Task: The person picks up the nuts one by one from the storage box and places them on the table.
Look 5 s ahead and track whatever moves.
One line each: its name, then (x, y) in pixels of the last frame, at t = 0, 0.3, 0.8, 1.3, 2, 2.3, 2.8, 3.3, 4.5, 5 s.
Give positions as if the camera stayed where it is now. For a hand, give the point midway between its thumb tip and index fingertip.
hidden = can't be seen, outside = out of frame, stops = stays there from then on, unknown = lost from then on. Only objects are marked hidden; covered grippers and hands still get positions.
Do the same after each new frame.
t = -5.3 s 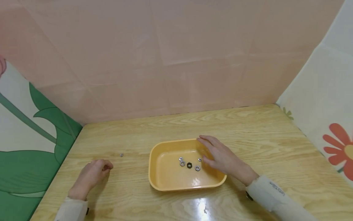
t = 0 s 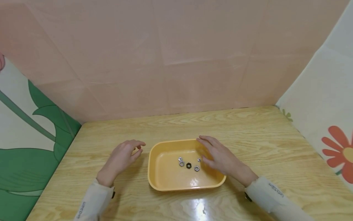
left hand: (150, 148) (153, 147) (157, 146) (162, 146) (169, 147) (171, 148) (175, 149) (179, 150) (185, 155) (187, 156)

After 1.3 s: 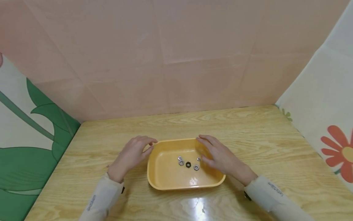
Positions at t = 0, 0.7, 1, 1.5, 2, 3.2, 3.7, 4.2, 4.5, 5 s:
left hand: (162, 145) (168, 146) (170, 147) (175, 148) (178, 149) (185, 154) (187, 155) (188, 157) (189, 158) (188, 160)

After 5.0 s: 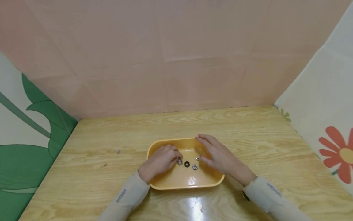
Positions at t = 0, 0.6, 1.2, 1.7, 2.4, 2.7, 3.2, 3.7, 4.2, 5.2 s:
small silver hex nut: (179, 158) (179, 158) (177, 158) (178, 156) (179, 156) (179, 156) (179, 157) (179, 155) (178, 154) (175, 152)
left hand: (187, 160) (186, 160) (186, 160) (186, 157) (187, 158) (186, 158) (187, 159) (186, 158) (186, 157) (184, 152)

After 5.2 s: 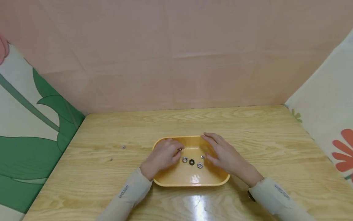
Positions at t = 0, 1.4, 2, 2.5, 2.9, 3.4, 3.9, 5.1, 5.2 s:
small silver hex nut: (180, 150) (166, 143) (157, 139) (153, 138) (150, 137) (145, 137) (140, 138) (126, 138) (125, 138)
left hand: (188, 151) (175, 144) (166, 140) (162, 139) (158, 137) (154, 137) (148, 138) (135, 138) (134, 138)

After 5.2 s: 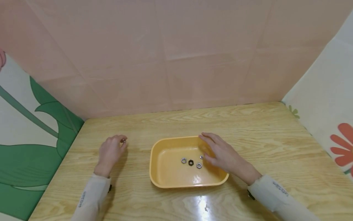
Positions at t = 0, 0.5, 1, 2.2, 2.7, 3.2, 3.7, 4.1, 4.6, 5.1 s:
small silver hex nut: (124, 141) (120, 141) (114, 142) (113, 148) (113, 148) hidden hidden hidden hidden hidden
left hand: (133, 141) (130, 141) (124, 142) (122, 149) (122, 148) (122, 145) (129, 140) (136, 138) (144, 139) (150, 139)

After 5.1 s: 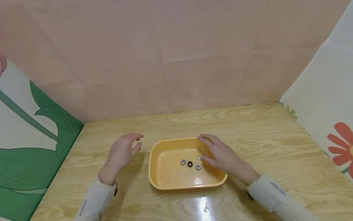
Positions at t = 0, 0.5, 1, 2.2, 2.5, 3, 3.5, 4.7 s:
left hand: (149, 141) (152, 141) (158, 142) (174, 149) (177, 150) (181, 152) (185, 155) (191, 164)

